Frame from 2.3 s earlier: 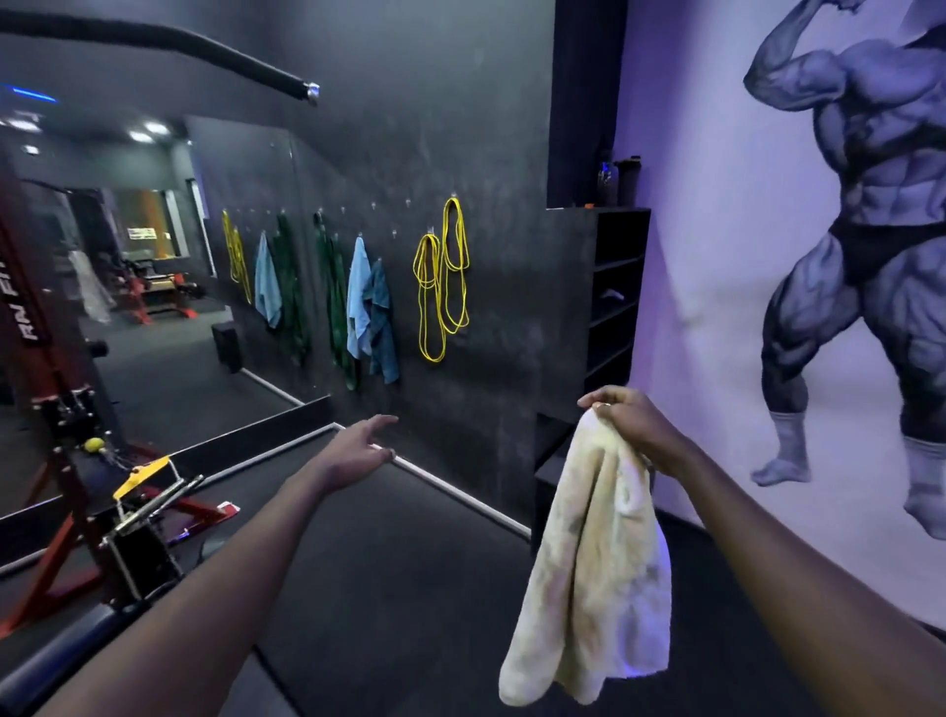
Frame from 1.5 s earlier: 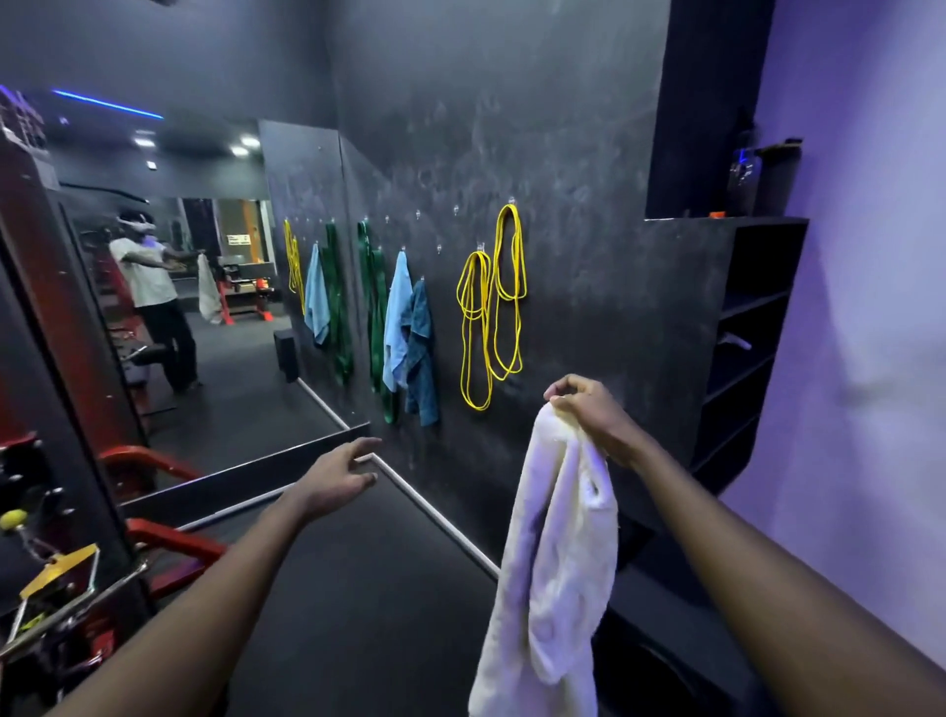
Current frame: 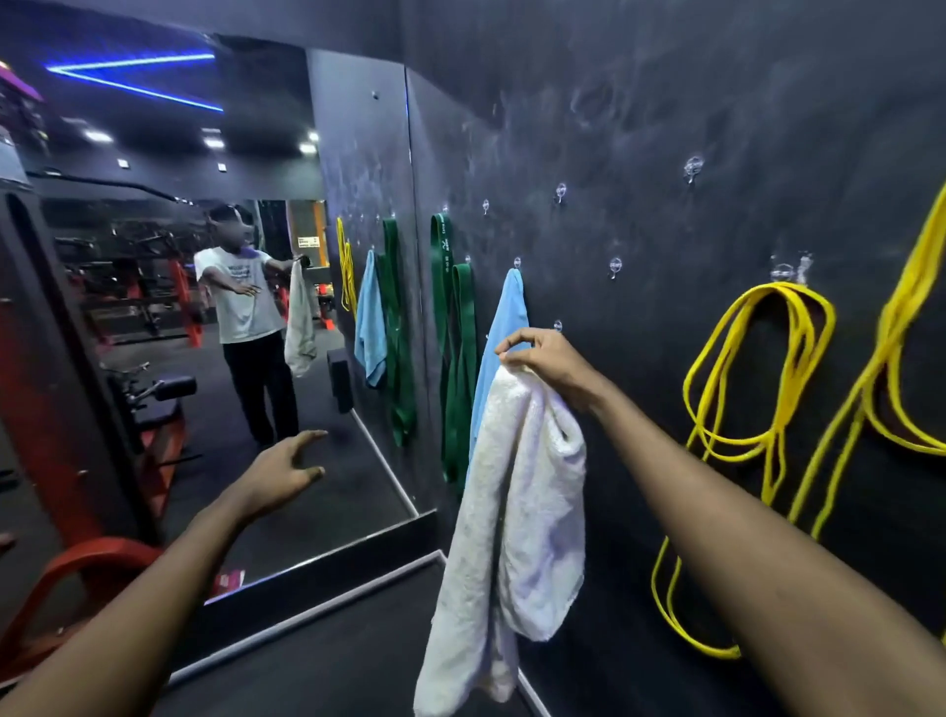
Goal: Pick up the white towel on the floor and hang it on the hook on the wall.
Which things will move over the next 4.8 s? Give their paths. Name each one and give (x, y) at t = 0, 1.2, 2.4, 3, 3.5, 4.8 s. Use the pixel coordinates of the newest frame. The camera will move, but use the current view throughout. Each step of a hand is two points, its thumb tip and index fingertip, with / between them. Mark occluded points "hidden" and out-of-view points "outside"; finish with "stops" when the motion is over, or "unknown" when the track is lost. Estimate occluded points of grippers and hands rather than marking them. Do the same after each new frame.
white towel: (511, 532) (436, 320) (408, 314) (414, 297) (412, 294) (419, 274)
left hand: (318, 475)/(323, 438) (454, 280)/(463, 285) (456, 265)/(459, 273) (454, 252)/(459, 253) (450, 241)/(443, 248) (469, 222)/(462, 233)
right hand: (504, 362)/(500, 356) (459, 253)/(459, 247) (457, 265)/(465, 255) (480, 253)/(472, 263) (468, 283)/(471, 290) (477, 217)/(482, 208)

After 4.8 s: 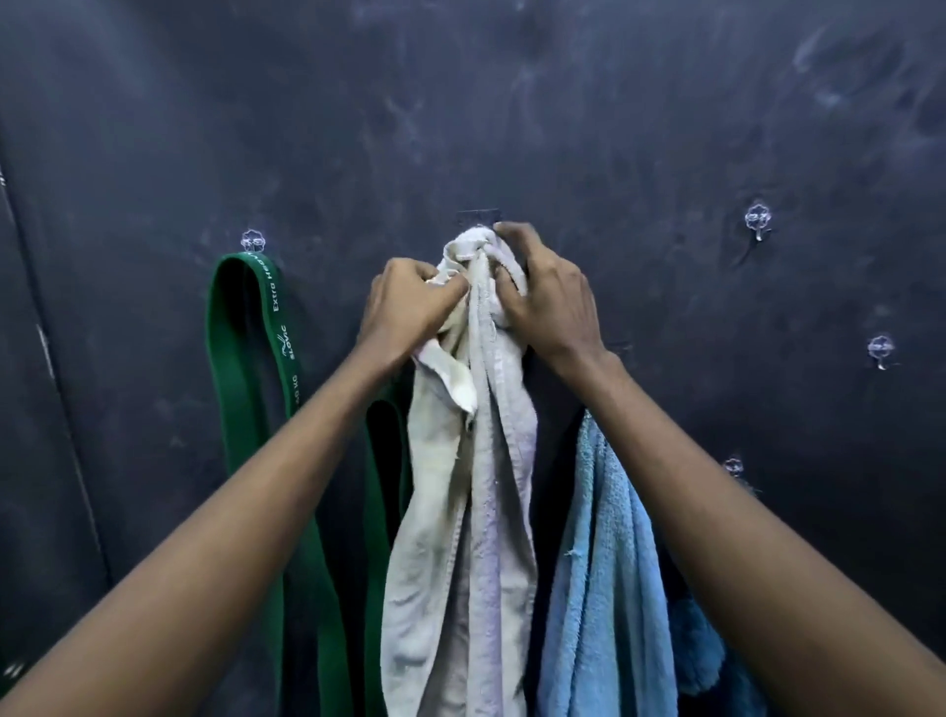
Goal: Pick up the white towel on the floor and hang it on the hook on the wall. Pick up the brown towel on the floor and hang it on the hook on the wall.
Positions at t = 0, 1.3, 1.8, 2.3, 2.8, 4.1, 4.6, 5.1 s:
white towel: (467, 480) (491, 499) (498, 497) (498, 497) hidden hidden hidden hidden
left hand: (460, 278)/(429, 307) (462, 324)/(465, 287) (446, 368)/(451, 342) (654, 541)/(683, 508) outside unknown
right hand: (499, 264)/(501, 242) (501, 291)/(494, 266) (564, 325)/(566, 291) outside unknown

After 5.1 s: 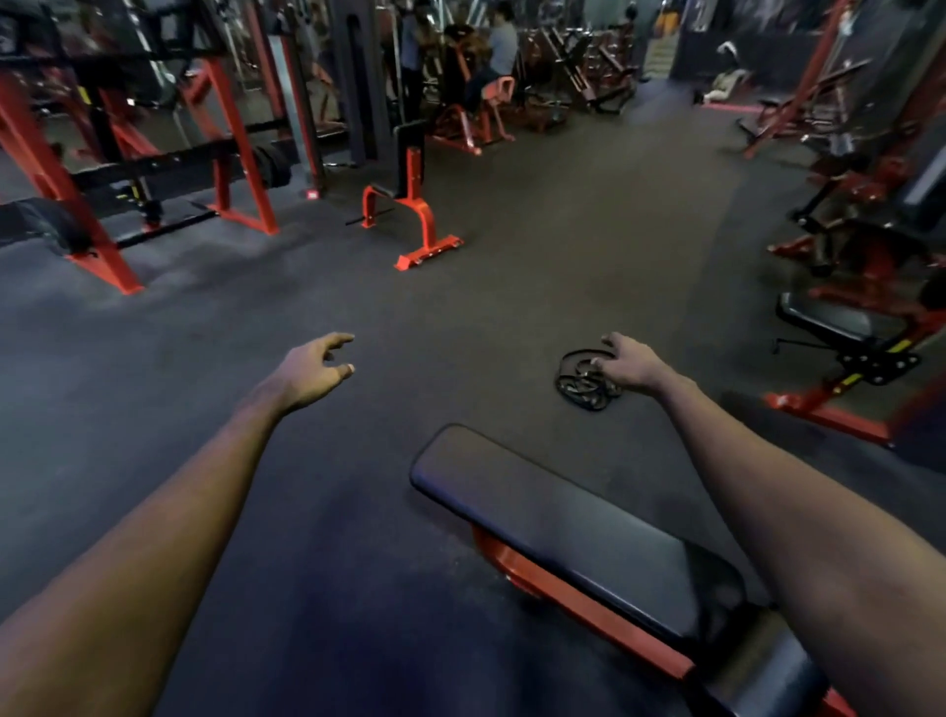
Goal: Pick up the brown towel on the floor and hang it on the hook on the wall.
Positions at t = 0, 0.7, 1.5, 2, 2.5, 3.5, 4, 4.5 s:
brown towel: hidden (743, 459) (743, 459) (743, 459) (743, 459) (737, 459) (734, 459) (756, 413)
left hand: (351, 365)/(352, 336) (399, 246)/(407, 233) (522, 228)/(536, 224) (603, 230)/(617, 229) (667, 260)/(680, 264) (708, 381)/(720, 386) (703, 395)/(709, 397) (766, 341)/(778, 348)
right hand: (594, 358)/(606, 339) (547, 275)/(565, 271) (598, 281)/(615, 282) (643, 285)/(658, 295) (682, 307)/(695, 320) unknown

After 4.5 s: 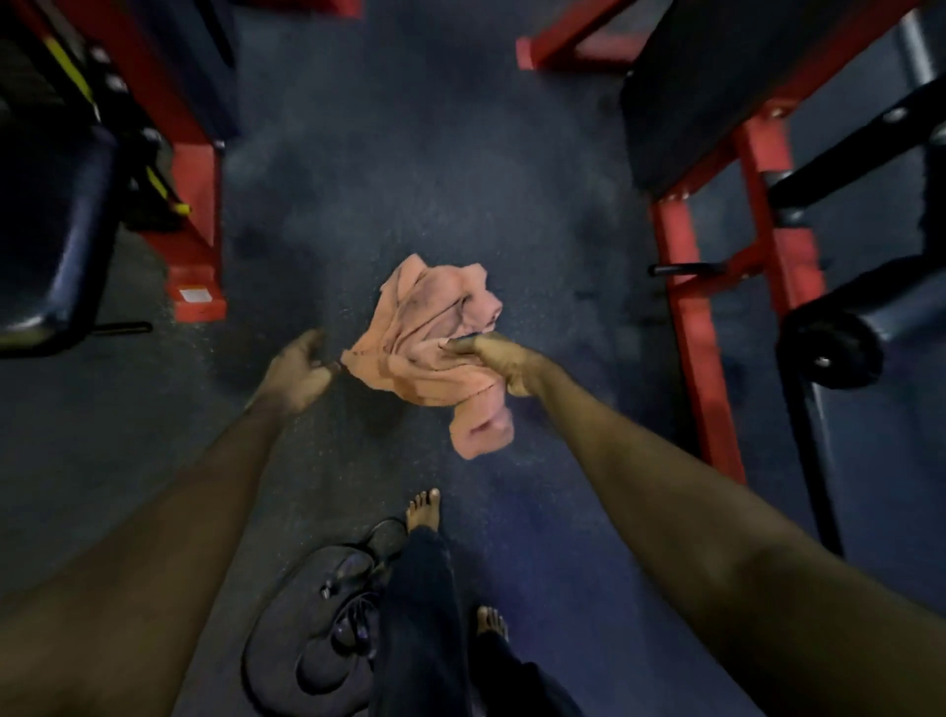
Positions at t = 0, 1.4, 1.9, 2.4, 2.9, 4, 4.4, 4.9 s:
brown towel: (436, 343) outside outside outside outside outside outside outside

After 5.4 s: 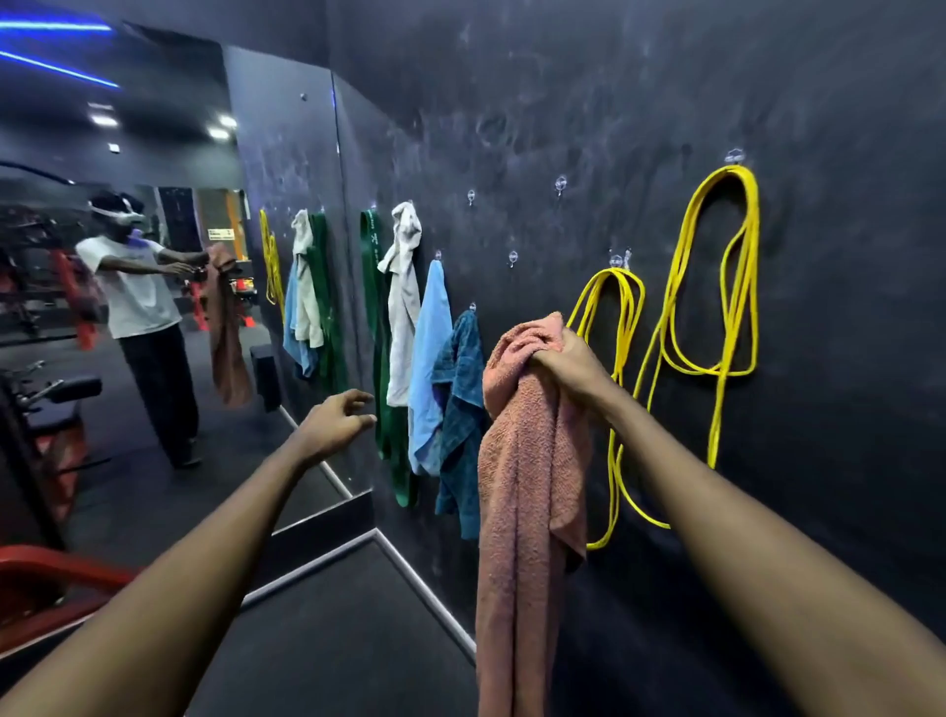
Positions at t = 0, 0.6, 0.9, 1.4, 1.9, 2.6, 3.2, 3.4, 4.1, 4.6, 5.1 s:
brown towel: (529, 510) (481, 401) (481, 375) (482, 346) (477, 361) (480, 336) (471, 318) (461, 317) (477, 321) (498, 300) (478, 309)
left hand: (374, 422)/(375, 403) (470, 312)/(477, 331) (465, 300)/(470, 294) (470, 292)/(470, 297) (483, 251)/(485, 257) (489, 245)/(493, 243) (476, 244)/(488, 247) (474, 225)/(476, 221) (489, 256)/(502, 217) (499, 256)/(503, 259) (496, 251)/(510, 256)
right hand: (526, 353)/(520, 339) (478, 308)/(484, 296) (480, 302)/(479, 281) (508, 246)/(509, 235) (495, 293)/(498, 284) (497, 327)/(508, 331) (517, 261)/(534, 248) (499, 296)/(497, 299) (516, 221)/(516, 227) (542, 186)/(522, 207) (517, 211)/(521, 213)

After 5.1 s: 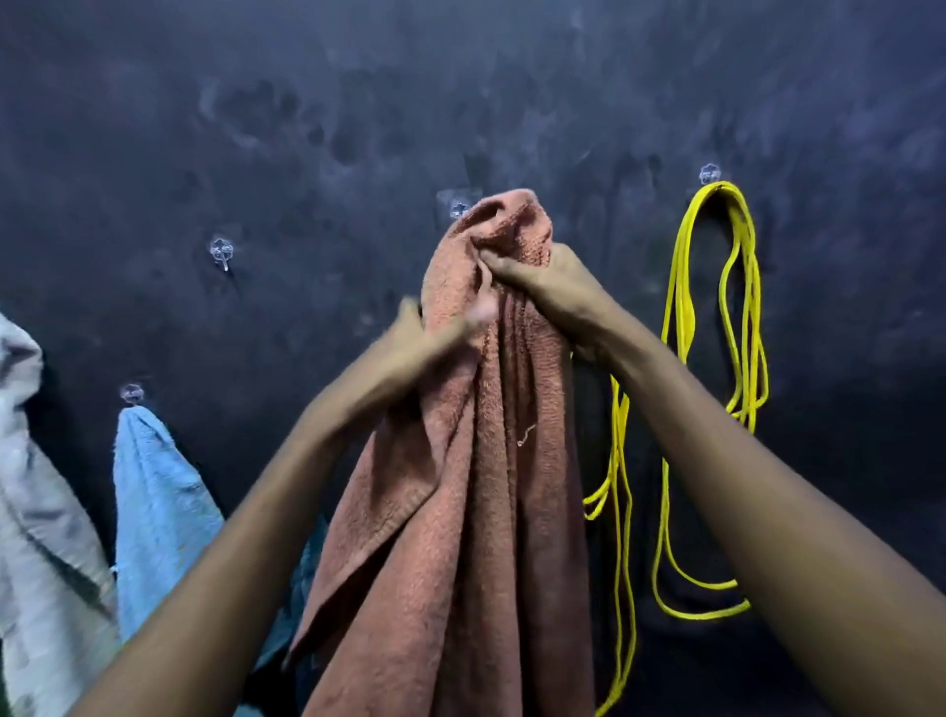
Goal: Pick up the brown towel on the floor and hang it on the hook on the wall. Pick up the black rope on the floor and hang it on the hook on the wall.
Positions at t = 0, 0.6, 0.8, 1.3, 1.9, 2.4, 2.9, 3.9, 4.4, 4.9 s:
brown towel: (476, 480) (456, 464) (457, 434) (477, 410) (493, 460) (480, 459) (478, 467) (505, 506) hidden hidden
left hand: (498, 344)/(469, 349) (439, 279)/(450, 277) (444, 242)/(449, 239) (407, 218)/(413, 211) (457, 311)/(461, 300) (445, 304)/(423, 272) (456, 299)/(454, 279) (718, 531)/(728, 484) outside outside
right hand: (484, 259)/(481, 262) (476, 319)/(480, 281) (492, 239)/(503, 221) (495, 213)/(485, 202) (478, 294)/(485, 260) (496, 283)/(496, 251) (499, 288)/(489, 256) outside unknown

